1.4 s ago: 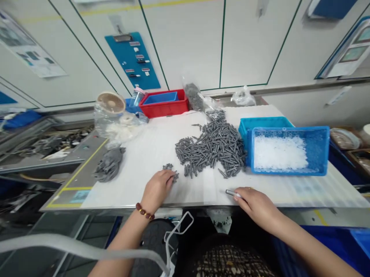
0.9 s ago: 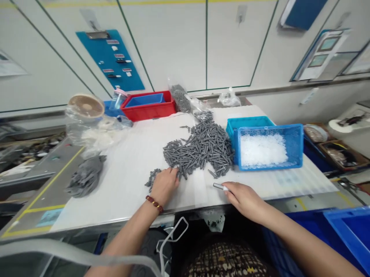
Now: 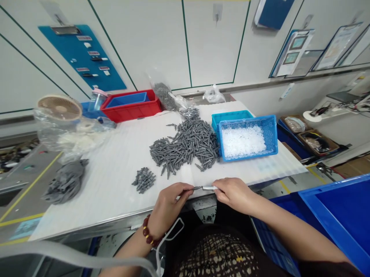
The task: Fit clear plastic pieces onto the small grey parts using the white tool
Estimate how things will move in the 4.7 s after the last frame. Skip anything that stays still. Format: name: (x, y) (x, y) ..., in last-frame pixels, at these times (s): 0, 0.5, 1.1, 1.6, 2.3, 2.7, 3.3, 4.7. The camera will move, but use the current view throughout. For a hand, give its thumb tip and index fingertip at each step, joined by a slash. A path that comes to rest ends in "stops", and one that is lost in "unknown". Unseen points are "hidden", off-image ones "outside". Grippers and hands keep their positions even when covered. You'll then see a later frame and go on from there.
white tool with metal tip: (210, 188) (208, 195) (208, 194) (212, 197) (209, 188) (198, 191) (203, 197) (211, 186)
small grey plastic part: (196, 188) (196, 196) (197, 195) (200, 199) (157, 179) hidden hidden hidden
small grey plastic part: hidden hidden hidden hidden hidden (163, 176) (189, 197) (195, 186)
left hand: (190, 191)/(193, 190) (198, 197)/(200, 196) (198, 196)/(202, 194) (199, 201)/(204, 199) (159, 180)/(163, 177) (163, 179)/(165, 177) (185, 193)/(184, 201) (189, 187)/(193, 186)
right hand: (215, 190)/(216, 194) (210, 197)/(215, 200) (215, 197)/(212, 199) (208, 200)/(218, 201) (211, 190)/(211, 192) (201, 193)/(199, 193) (200, 202)/(208, 198) (210, 188)/(213, 193)

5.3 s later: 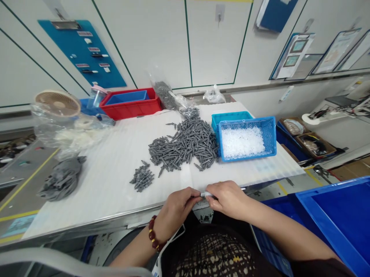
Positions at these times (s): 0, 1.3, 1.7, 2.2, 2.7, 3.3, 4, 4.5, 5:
white tool with metal tip: (208, 194) (207, 191) (208, 185) (210, 182) (211, 186) (208, 193) (207, 193) (209, 195) (210, 191)
small grey plastic part: (198, 196) (193, 193) (145, 173) hidden hidden hidden hidden hidden hidden
small grey plastic part: hidden hidden hidden (162, 166) (198, 187) (197, 195) (196, 194) (198, 196) (194, 193)
left hand: (199, 198)/(200, 198) (187, 193)/(191, 192) (149, 173)/(149, 171) (165, 169)/(166, 168) (194, 189)/(195, 188) (199, 195)/(202, 194) (196, 195)/(201, 193) (197, 197)/(202, 196) (190, 194)/(195, 191)
right hand: (206, 197)/(211, 198) (204, 193)/(211, 196) (207, 187)/(211, 190) (211, 185)/(212, 189) (213, 189)/(214, 193) (209, 196)/(211, 198) (211, 196)/(210, 199) (206, 197)/(212, 199) (206, 193)/(214, 194)

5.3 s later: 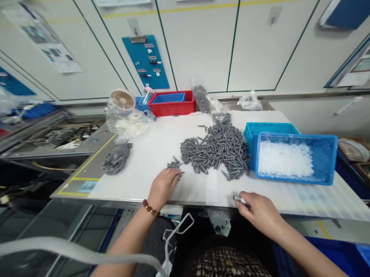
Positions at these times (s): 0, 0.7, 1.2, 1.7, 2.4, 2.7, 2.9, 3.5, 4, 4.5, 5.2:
white tool with metal tip: (240, 199) (236, 193) (238, 201) (236, 211) (234, 211) (236, 212) (236, 213) (236, 201) (233, 195) (236, 206) (232, 214)
small grey plastic part: hidden (187, 157) (221, 197) (226, 211) (224, 208) (226, 211) (226, 212) (181, 171) hidden hidden hidden
small grey plastic part: hidden hidden hidden hidden hidden hidden hidden hidden (186, 158) (222, 202) (223, 214)
left hand: (180, 176)/(183, 174) (182, 161)/(184, 162) (218, 197)/(220, 197) (227, 211)/(227, 212) (224, 210)/(228, 209) (226, 213)/(230, 212) (226, 212)/(230, 212) (183, 175)/(185, 173) (189, 161)/(188, 162) (218, 203)/(220, 203) (224, 215)/(225, 217)
right hand: (238, 200)/(242, 206) (239, 197)/(230, 189) (241, 205)/(241, 211) (235, 214)/(239, 218) (238, 215)/(235, 217) (233, 214)/(240, 219) (231, 215)/(241, 218) (237, 203)/(238, 206) (236, 199)/(230, 197) (239, 209)/(241, 214) (233, 218)/(238, 221)

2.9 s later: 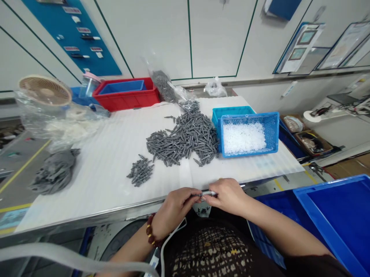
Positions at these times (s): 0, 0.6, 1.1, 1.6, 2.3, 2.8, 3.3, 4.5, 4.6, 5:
white tool with metal tip: (209, 193) (208, 183) (204, 178) (207, 187) (205, 195) (205, 194) (205, 195) (207, 195) (207, 195) (205, 183)
small grey plastic part: (198, 195) (149, 168) hidden hidden hidden hidden hidden hidden hidden hidden
small grey plastic part: hidden hidden (153, 153) (193, 187) (195, 197) (195, 195) (194, 196) (196, 197) (197, 197) (181, 186)
left hand: (197, 196)/(202, 194) (151, 172)/(154, 170) (156, 156)/(157, 157) (189, 189)/(191, 189) (196, 199)/(197, 200) (194, 197)/(199, 195) (194, 198)/(199, 197) (197, 199)/(201, 198) (196, 199)/(200, 197) (175, 188)/(179, 187)
right hand: (204, 197)/(213, 196) (209, 184)/(211, 187) (207, 181)/(203, 181) (211, 189)/(212, 193) (206, 198)/(211, 200) (210, 197)/(207, 200) (210, 199)/(211, 202) (203, 199)/(213, 199) (202, 198)/(212, 197) (204, 185)/(210, 190)

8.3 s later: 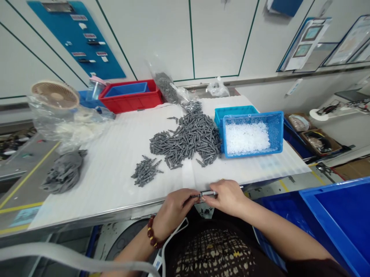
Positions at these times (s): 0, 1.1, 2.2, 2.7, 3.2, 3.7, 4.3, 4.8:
white tool with metal tip: (208, 193) (202, 191) (204, 183) (211, 182) (211, 193) (209, 196) stops
small grey plastic part: hidden hidden (178, 167) (190, 179) (201, 195) (200, 198) stops
left hand: (196, 197)/(200, 195) (193, 193)/(194, 205) (180, 170)/(180, 169) (186, 180)/(187, 180) (197, 197)/(199, 195) (200, 201)/(204, 201) (201, 200)/(205, 198) (197, 199)/(204, 196)
right hand: (202, 197)/(213, 196) (200, 195)/(200, 198) (203, 187)/(202, 187) (210, 184)/(215, 191) (212, 196)/(215, 202) (210, 199)/(215, 203) stops

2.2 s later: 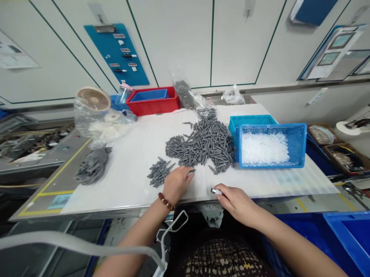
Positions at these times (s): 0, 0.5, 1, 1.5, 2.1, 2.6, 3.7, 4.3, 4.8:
white tool with metal tip: (217, 192) (225, 191) (224, 203) (222, 206) (222, 206) (220, 206) (222, 193) (224, 187) (226, 200)
small grey plastic part: (191, 172) (204, 186) (215, 204) (214, 207) (213, 208) (211, 206) (169, 168) hidden hidden
left hand: (193, 175)/(193, 173) (200, 187)/(201, 186) (210, 206)/(213, 204) (214, 210)/(217, 211) (214, 209)/(218, 208) (211, 207)/(217, 205) (167, 175)/(171, 171) (181, 166)/(185, 164) (209, 201)/(213, 200)
right hand: (216, 195)/(214, 196) (224, 194)/(229, 202) (225, 207)/(228, 213) (223, 210)/(228, 214) (220, 209)/(226, 213) (223, 210)/(225, 214) (220, 194)/(225, 201) (225, 191)/(221, 193) (227, 203)/(227, 207)

